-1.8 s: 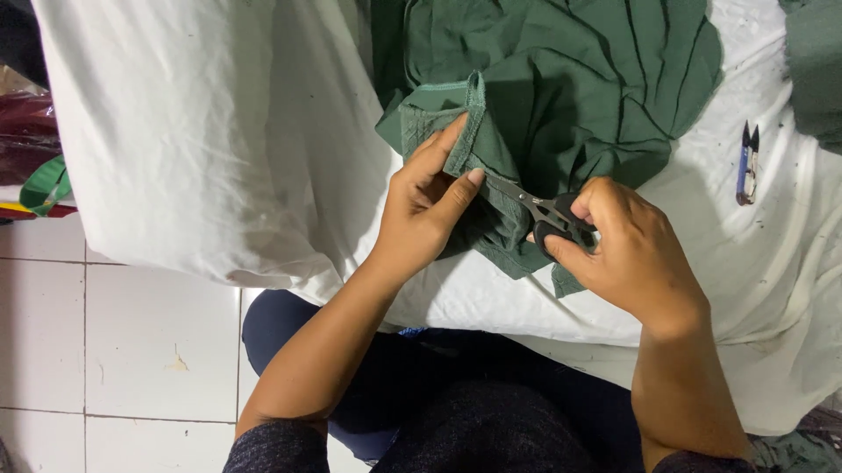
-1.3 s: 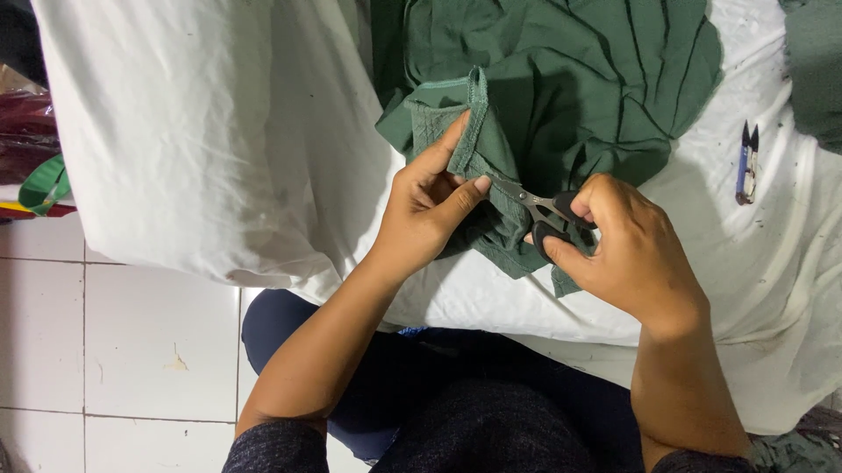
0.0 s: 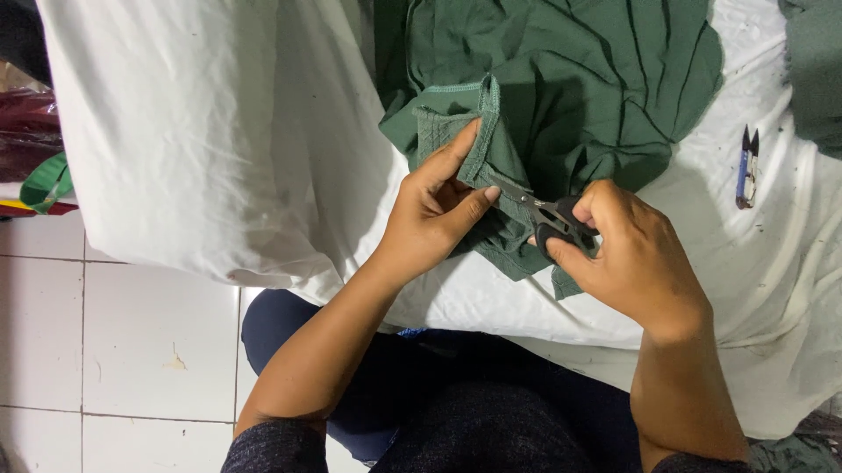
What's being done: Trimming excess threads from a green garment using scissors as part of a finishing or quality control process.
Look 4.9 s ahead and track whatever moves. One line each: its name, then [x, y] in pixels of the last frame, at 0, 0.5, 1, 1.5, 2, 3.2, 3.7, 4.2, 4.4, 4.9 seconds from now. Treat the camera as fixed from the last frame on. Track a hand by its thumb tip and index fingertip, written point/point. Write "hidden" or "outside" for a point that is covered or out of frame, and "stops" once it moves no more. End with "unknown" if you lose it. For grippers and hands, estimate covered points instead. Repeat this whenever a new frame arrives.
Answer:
black-handled scissors: [537, 208] [537, 208] [537, 208] [539, 208] [540, 210] [519, 226] [512, 234] [523, 236] [521, 233] [508, 234]
left hand: [496, 189]/[484, 119] [496, 194]/[488, 123] [474, 175]/[485, 126] [480, 179]/[490, 128] [484, 181]/[493, 130] [477, 170]/[487, 162] [482, 176]/[488, 169] stops
right hand: [555, 243]/[587, 218] [553, 241]/[586, 217] [554, 243]/[588, 218] [557, 243]/[590, 216] [556, 244]/[589, 216] [519, 259]/[550, 246] [500, 268]/[514, 264] [515, 267]/[524, 272] [514, 266]/[524, 275] [494, 261]/[508, 263]

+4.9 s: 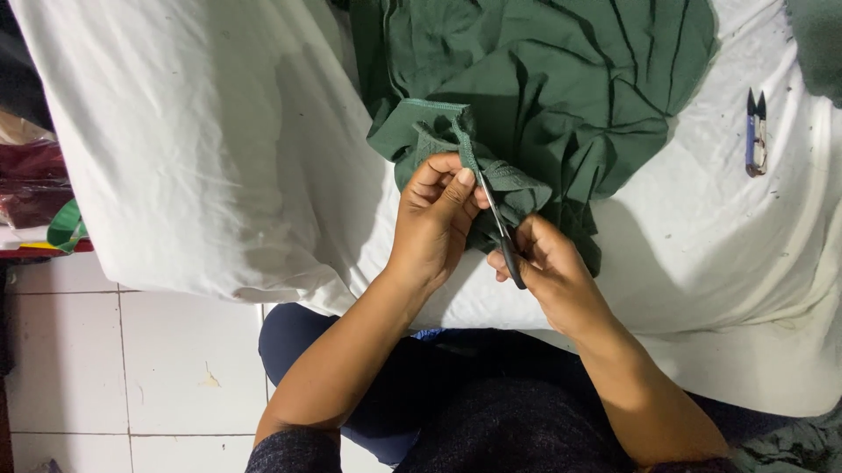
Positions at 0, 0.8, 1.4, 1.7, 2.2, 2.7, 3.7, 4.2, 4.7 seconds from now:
black-handled scissors: [501, 227] [537, 213] [503, 221] [498, 218] [518, 216] [548, 184] [532, 134] [557, 124] [549, 156]
left hand: [468, 172]/[472, 166] [460, 167]/[466, 162] [466, 171]/[469, 165] [466, 175]/[472, 170] [467, 173]/[472, 170] [493, 193]/[493, 181] [504, 197]/[456, 128] [476, 173]/[444, 172] [475, 165]/[444, 158]
right hand: [489, 256]/[505, 256] [517, 248]/[532, 249] [489, 249]/[532, 248] [481, 245]/[520, 247] [488, 241]/[524, 247] [515, 202]/[559, 203] [502, 158]/[535, 166] [518, 158]/[548, 164] [506, 178]/[548, 179]

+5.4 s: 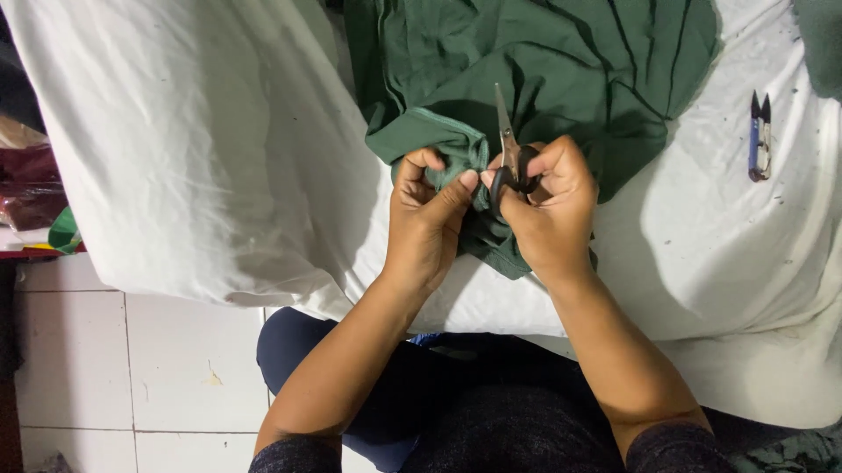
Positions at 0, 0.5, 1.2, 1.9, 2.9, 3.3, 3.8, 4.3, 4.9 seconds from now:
black-handled scissors: [509, 150] [561, 151] [558, 153] [486, 228] [503, 214] [538, 186] [562, 189] [498, 225] [496, 223]
left hand: [472, 175]/[439, 170] [466, 167]/[444, 157] [481, 178]/[482, 167] [455, 159]/[446, 153] [459, 166]/[450, 159] [461, 166]/[455, 159] [459, 166]/[445, 158] stops
right hand: [482, 172]/[528, 176] [515, 171]/[559, 175] [513, 175]/[553, 181] [465, 255]/[501, 249] [483, 239]/[496, 243] [508, 216]/[536, 210] [567, 208]/[529, 223] [492, 249]/[492, 253] [491, 247]/[494, 252]

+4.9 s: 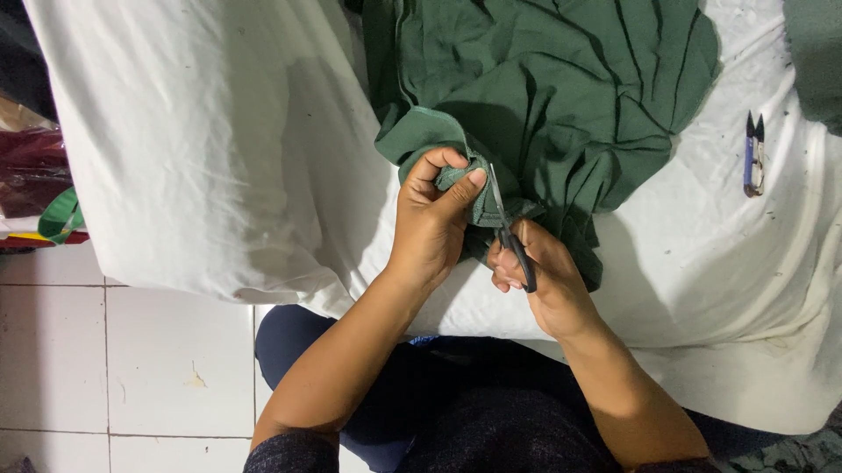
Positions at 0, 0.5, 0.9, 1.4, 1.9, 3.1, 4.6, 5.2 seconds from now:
black-handled scissors: [507, 229] [527, 207] [542, 154] [582, 140] [615, 164] [587, 172] [558, 160] [593, 170]
left hand: [479, 171]/[462, 162] [485, 173]/[464, 158] [515, 206]/[488, 165] [488, 185]/[493, 158] [482, 174]/[482, 162] [468, 171]/[468, 163] [500, 200]/[504, 191] [480, 174]/[482, 164]
right hand: [502, 252]/[503, 257] [512, 240]/[522, 244] [509, 183]/[546, 190] [533, 170]/[566, 177] [564, 170]/[602, 180] [541, 188]/[581, 202] [516, 191]/[564, 196] [556, 203]/[573, 199]

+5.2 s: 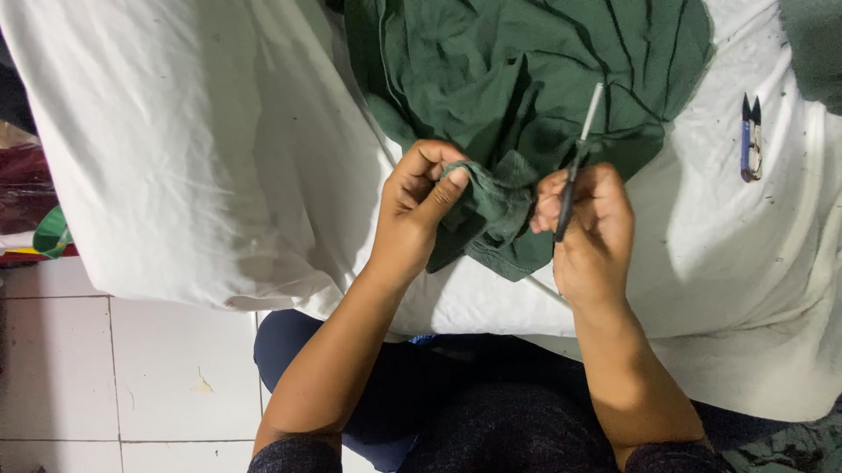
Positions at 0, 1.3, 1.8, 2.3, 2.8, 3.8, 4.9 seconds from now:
black-handled scissors: [579, 160] [555, 156] [502, 170] [555, 169] [509, 164] [483, 234] [578, 163]
left hand: [464, 170]/[466, 158] [457, 163]/[477, 154] [489, 192]/[488, 161] [479, 187]/[483, 162] [486, 187]/[493, 172] [446, 157]/[448, 158] [433, 152]/[435, 155]
right hand: [543, 196]/[561, 190] [519, 168]/[563, 175] [502, 181]/[537, 189] [520, 178]/[569, 185] [519, 176]/[544, 181] [493, 257]/[471, 273] [537, 184]/[566, 192]

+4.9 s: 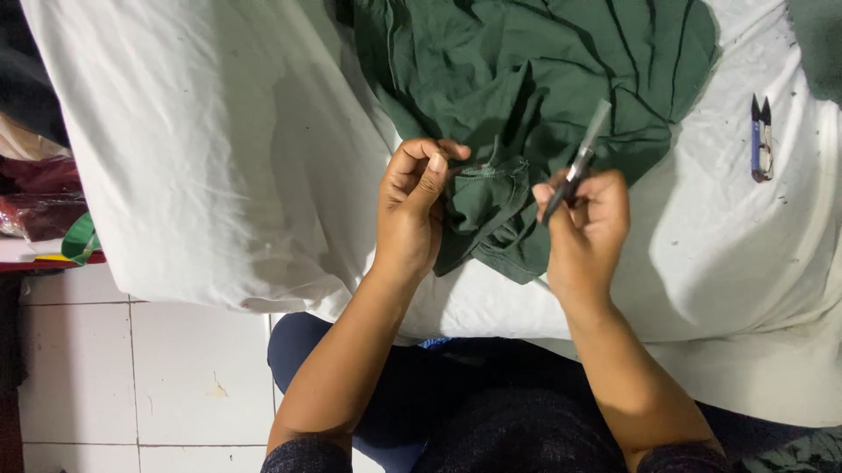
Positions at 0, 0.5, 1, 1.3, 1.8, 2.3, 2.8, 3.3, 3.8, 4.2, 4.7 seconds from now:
black-handled scissors: [580, 163] [561, 159] [563, 169] [528, 188] [511, 196] [581, 164] [543, 199] [522, 204] [533, 208] [523, 211] [514, 208]
left hand: [436, 155]/[439, 158] [415, 144]/[360, 104] [507, 196]/[506, 182] [511, 200]/[507, 190] [508, 203]/[496, 196] [516, 208]/[512, 190] [481, 181]/[479, 172] stops
right hand: [541, 185]/[570, 192] [527, 183]/[564, 189] [530, 189]/[570, 195] [534, 190]/[562, 211] [529, 188]/[545, 214] [537, 184]/[581, 194] [529, 231]/[578, 217] [519, 232]/[562, 221] [534, 225]/[566, 223] [518, 240]/[557, 226] [514, 230]/[558, 223]

